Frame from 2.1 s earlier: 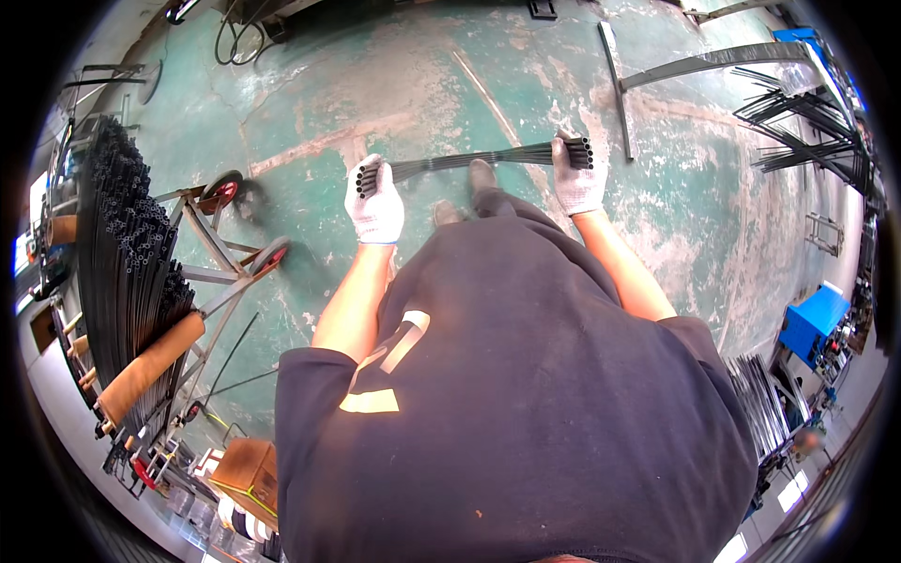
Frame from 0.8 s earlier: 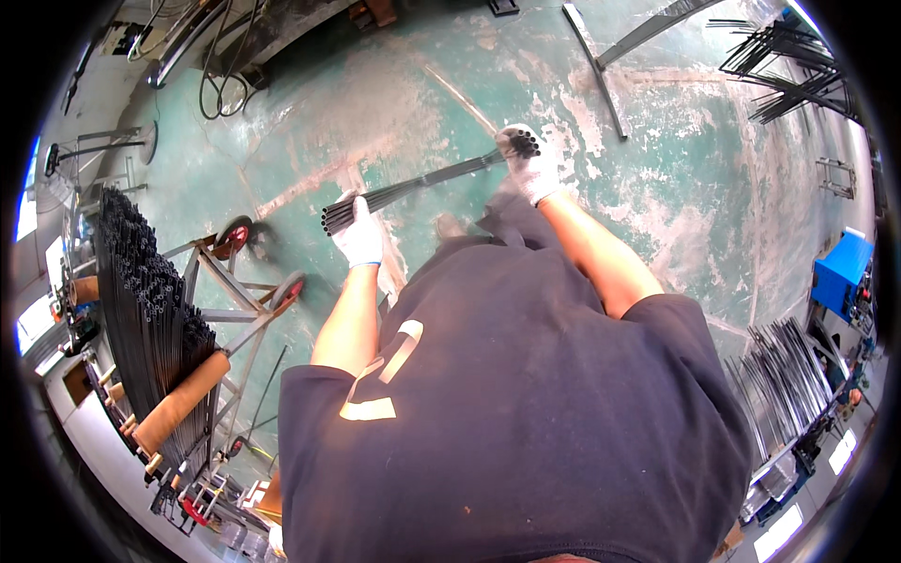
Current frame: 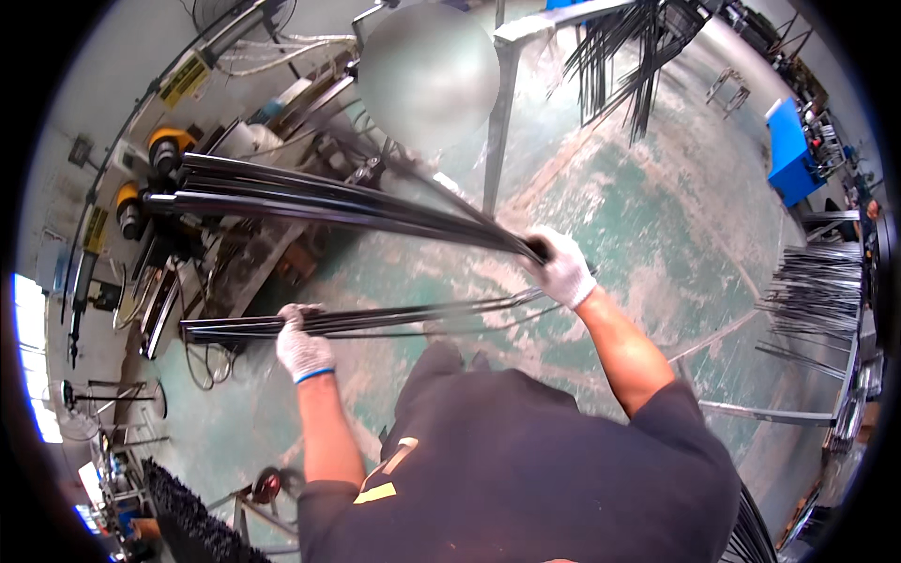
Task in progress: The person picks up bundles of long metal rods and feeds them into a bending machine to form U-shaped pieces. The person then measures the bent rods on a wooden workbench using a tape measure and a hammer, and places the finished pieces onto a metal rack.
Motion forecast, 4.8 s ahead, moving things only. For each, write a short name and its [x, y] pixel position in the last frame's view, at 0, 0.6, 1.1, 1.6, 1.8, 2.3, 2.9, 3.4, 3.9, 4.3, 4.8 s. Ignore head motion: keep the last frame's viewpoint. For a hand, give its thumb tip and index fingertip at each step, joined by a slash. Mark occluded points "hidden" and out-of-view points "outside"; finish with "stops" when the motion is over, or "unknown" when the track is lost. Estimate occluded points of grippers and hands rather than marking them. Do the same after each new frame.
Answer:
bundle of black U-shaped rods: [458, 260] [549, 73] [574, 57] [611, 12] [619, 45] hidden hidden hidden hidden hidden hidden
left hand: [288, 302]/[294, 306] [401, 181]/[412, 187] [386, 211]/[386, 213] [423, 207]/[422, 209] [395, 226]/[395, 225] [331, 386]/[332, 384] [323, 481]/[323, 478] [311, 511]/[312, 509] [292, 532]/[280, 522] [316, 552]/[315, 552] outside
right hand: [525, 252]/[523, 239] [508, 27]/[502, 27] [516, 26]/[516, 20] [582, 9]/[583, 9] outside [245, 97]/[245, 90] [153, 454]/[139, 441] [172, 524]/[161, 504] [173, 517]/[166, 506] [171, 523]/[169, 512] [163, 521]/[161, 507]

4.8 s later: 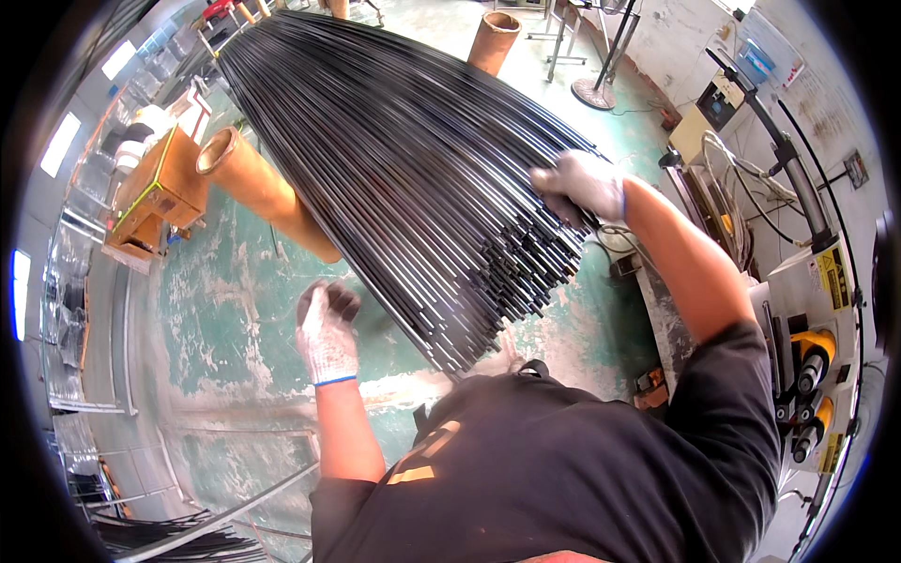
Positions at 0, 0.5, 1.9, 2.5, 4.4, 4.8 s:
bundle of long black metal rods: [458, 110] [491, 160] [516, 239] [628, 338] [738, 354] [729, 354]
left hand: [317, 291]/[322, 283] [485, 146]/[505, 160] [602, 272]/[607, 279] [722, 319]/[723, 323] [749, 231]/[754, 241] [757, 253]/[758, 264]
right hand: [537, 180]/[569, 213] [702, 427]/[714, 416] [694, 440]/[702, 423] [709, 511]/[717, 497] [789, 428]/[785, 417] [778, 425]/[773, 422]

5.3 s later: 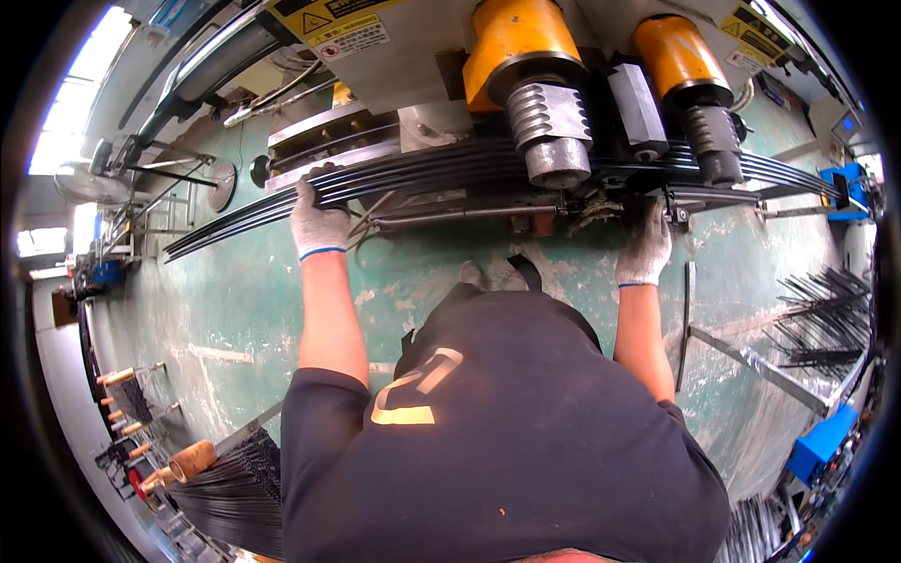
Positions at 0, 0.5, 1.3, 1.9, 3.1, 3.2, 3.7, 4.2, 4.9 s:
bundle of long black metal rods: [493, 162] [463, 162] [373, 181] [400, 178] [509, 204] [509, 204] [509, 204] [509, 204] [602, 146]
left hand: [295, 182]/[310, 170] [290, 187]/[311, 171] [171, 252]/[177, 245] [175, 245]/[182, 236] [303, 246]/[305, 243] [364, 271]/[358, 261] [352, 227]/[355, 223] [289, 212]/[305, 201] [165, 174]/[189, 148]
right hand: [644, 211]/[653, 192] [617, 229]/[616, 222] [556, 293]/[551, 301] [543, 305]/[543, 314] [556, 267]/[564, 274] [566, 253]/[574, 256] [569, 287]/[578, 292] [585, 295]/[588, 298] [667, 146]/[655, 140]

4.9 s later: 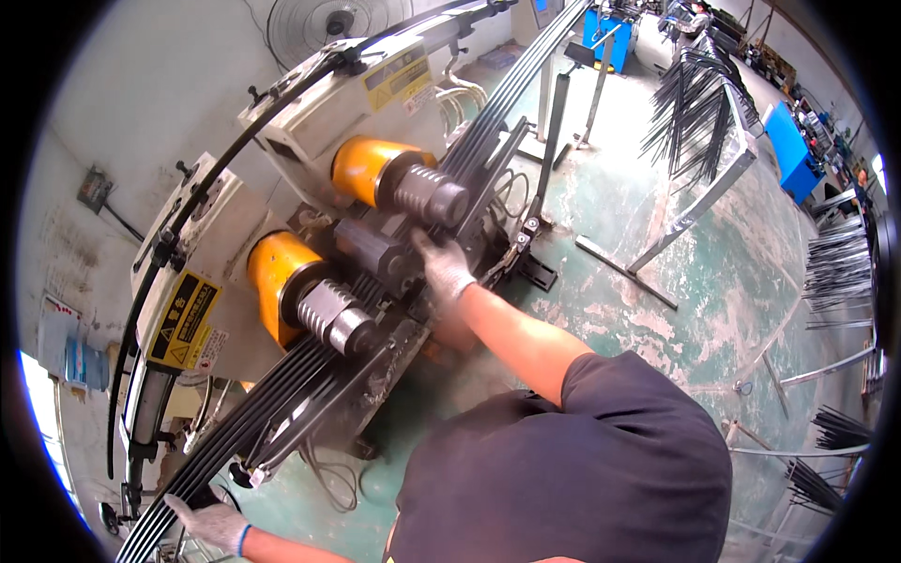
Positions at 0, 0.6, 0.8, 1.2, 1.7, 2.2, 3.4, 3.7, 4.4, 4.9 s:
bundle of long black metal rods: [394, 274] [379, 274] [385, 277] [385, 280] [384, 274] [389, 268] [390, 283] [401, 289] [434, 280] [700, 235]
left hand: [169, 500]/[172, 479] [76, 336]/[86, 322] [98, 235]/[101, 234] [136, 193]/[129, 178] [146, 198]/[135, 182] [151, 196]/[137, 177] [156, 247]/[148, 221] [148, 258]/[143, 235] [99, 352]/[108, 323] [445, 415]/[434, 393]
right hand: [417, 229]/[416, 231] [386, 231]/[394, 220] [391, 230]/[397, 219] [389, 240]/[385, 229] [398, 244]/[385, 230] [407, 250]/[387, 231] [395, 248]/[392, 243] [396, 252]/[395, 249] [410, 263]/[406, 254] [681, 212]/[679, 216]

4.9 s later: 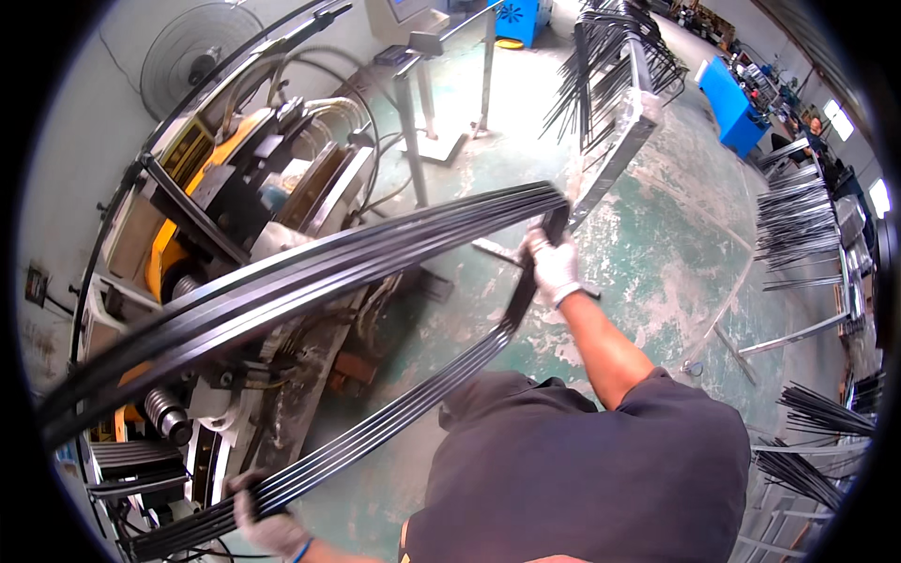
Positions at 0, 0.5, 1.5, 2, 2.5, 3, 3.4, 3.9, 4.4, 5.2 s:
bundle of long black metal rods: [528, 279] [676, 146] [640, 66] [646, 29] [646, 29] [646, 29] hidden hidden hidden hidden
single black U-shaped rod: hidden hidden hidden hidden hidden [614, 35] [582, 42] [606, 56] [630, 345] outside
left hand: [237, 493]/[229, 475] [517, 306]/[520, 300] [549, 386]/[541, 383] [562, 380]/[554, 380] [598, 206]/[591, 203] [630, 221]/[623, 223] [654, 212]/[648, 215] [685, 345]/[682, 346] [674, 419]/[669, 418] outside
right hand: [533, 229]/[532, 234] [670, 103]/[674, 102] [641, 85]/[629, 72] [630, 66]/[624, 64] [617, 60]/[614, 58] [607, 42]/[608, 40] [593, 42]/[592, 41] [629, 62]/[613, 65] [643, 327]/[626, 324] outside

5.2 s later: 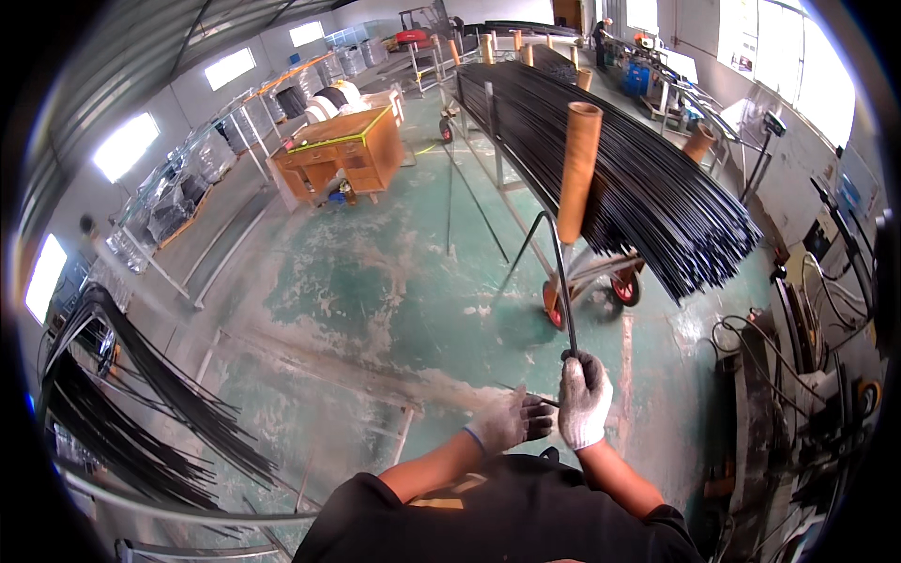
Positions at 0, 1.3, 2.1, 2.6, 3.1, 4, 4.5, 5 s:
single black U-shaped rod: [570, 331] [412, 166] [383, 130] [372, 127] [376, 126] stops
small tape measure: hidden [299, 142] [299, 142] [299, 142] [299, 142] [298, 144] [322, 123] [330, 118]
left hand: [523, 388]/[538, 403] [367, 169]/[364, 169] [352, 136]/[348, 137] [346, 136]/[343, 137] [334, 144]/[330, 146] stops
right hand: [573, 361]/[568, 359] [441, 138]/[440, 144] [400, 111]/[401, 118] [382, 111]/[386, 116] [378, 116]/[378, 115] [300, 149]/[296, 150] [325, 132]/[321, 127] [342, 136]/[340, 132]

